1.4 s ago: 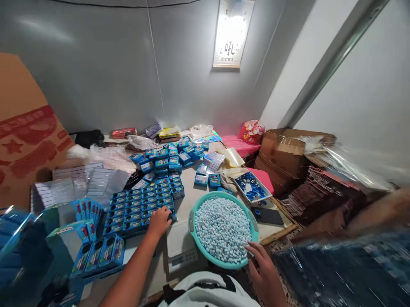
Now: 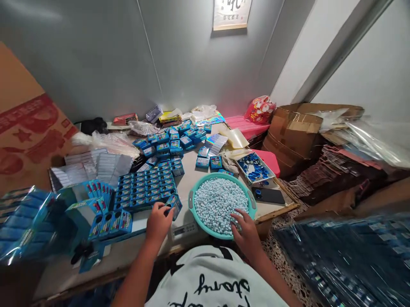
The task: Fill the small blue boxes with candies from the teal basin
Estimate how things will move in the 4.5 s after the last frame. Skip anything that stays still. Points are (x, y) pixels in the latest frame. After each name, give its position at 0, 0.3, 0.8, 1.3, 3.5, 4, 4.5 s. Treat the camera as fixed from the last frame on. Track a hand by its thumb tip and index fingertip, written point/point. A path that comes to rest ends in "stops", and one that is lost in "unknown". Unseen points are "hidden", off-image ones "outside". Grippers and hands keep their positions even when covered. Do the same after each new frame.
small blue candy box: (174, 205) (182, 208) (184, 210) (184, 210) (184, 210) (183, 214) (181, 215)
left hand: (173, 208)/(171, 210) (182, 216)/(180, 215) (147, 244)/(149, 236) outside/(141, 299) unknown
right hand: (233, 223)/(230, 215) (219, 224)/(219, 210) (220, 223)/(219, 214) (219, 217)/(217, 219) (176, 216)/(174, 215) stops

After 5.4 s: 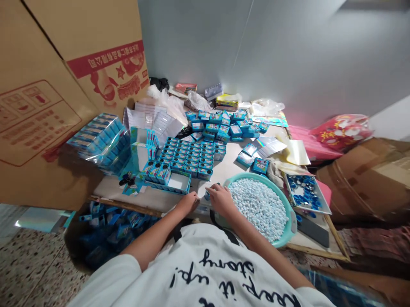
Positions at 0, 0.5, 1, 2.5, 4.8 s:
small blue candy box: (209, 194) (214, 191) (215, 189) (209, 195) (217, 187)
left hand: (200, 201)/(199, 204) (200, 198)/(199, 202) (213, 189)/(213, 189) (176, 204)/(176, 202) (220, 195)/(219, 185)
right hand: (212, 195)/(205, 189) (233, 205)/(231, 198) (246, 216)/(241, 210) (212, 193)/(206, 190) (222, 203)/(214, 197)

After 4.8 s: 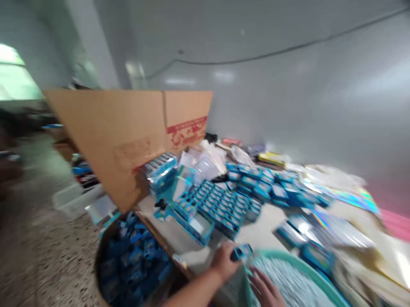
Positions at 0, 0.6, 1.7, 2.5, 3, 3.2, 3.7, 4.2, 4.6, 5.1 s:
small blue candy box: (242, 252) (269, 267) (236, 249) (232, 248) (258, 250) (259, 250) (236, 246) (240, 248) (240, 248) (229, 228)
left hand: (244, 267)/(245, 251) (264, 275)/(279, 275) (223, 239)/(225, 231) (231, 256)/(228, 241) (251, 255)/(262, 249) (252, 257)/(259, 248) (233, 251)/(232, 232) (230, 232)/(231, 222) (230, 227)/(230, 215) (230, 234)/(234, 218)
right hand: (241, 274)/(234, 263) (289, 287)/(278, 275) outside outside outside outside outside outside stops

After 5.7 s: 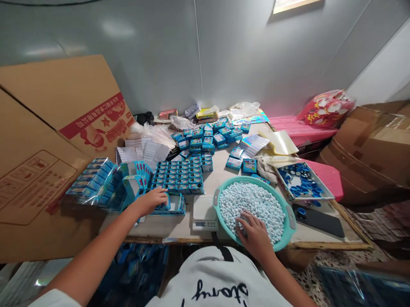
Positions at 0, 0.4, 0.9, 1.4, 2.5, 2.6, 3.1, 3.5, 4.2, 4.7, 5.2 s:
small blue candy box: hidden hidden hidden (203, 164) (199, 197) (201, 200) (203, 203) stops
left hand: (154, 202)/(165, 207) (161, 203)/(165, 206) (199, 191)/(199, 187) (204, 167)/(203, 164) (195, 205)/(198, 205) (195, 208)/(200, 208) (191, 199)/(187, 205) (188, 198)/(184, 203) (232, 223)/(235, 214) (232, 219)/(232, 223) (232, 214)/(236, 214)

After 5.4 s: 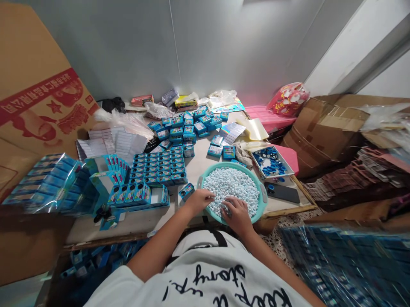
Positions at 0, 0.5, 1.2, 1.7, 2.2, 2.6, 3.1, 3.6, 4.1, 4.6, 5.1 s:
left hand: (214, 200)/(216, 197) (184, 192)/(185, 189) (183, 195)/(187, 191) (184, 193)/(186, 189) (181, 197)/(183, 193) (216, 210)/(218, 202) (218, 210)/(218, 209) (218, 208)/(218, 208) (217, 210)/(218, 209) (215, 203)/(217, 201) (182, 192)/(183, 190)

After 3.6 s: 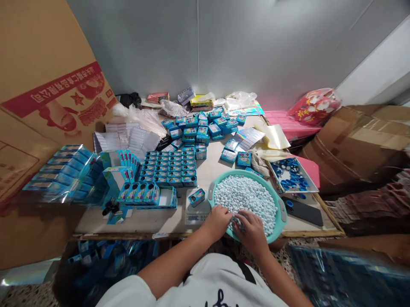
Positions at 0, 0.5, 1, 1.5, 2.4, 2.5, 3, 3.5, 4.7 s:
left hand: (231, 220)/(231, 220) (230, 221)/(230, 221) (228, 215)/(231, 212) (193, 197)/(194, 195) unknown

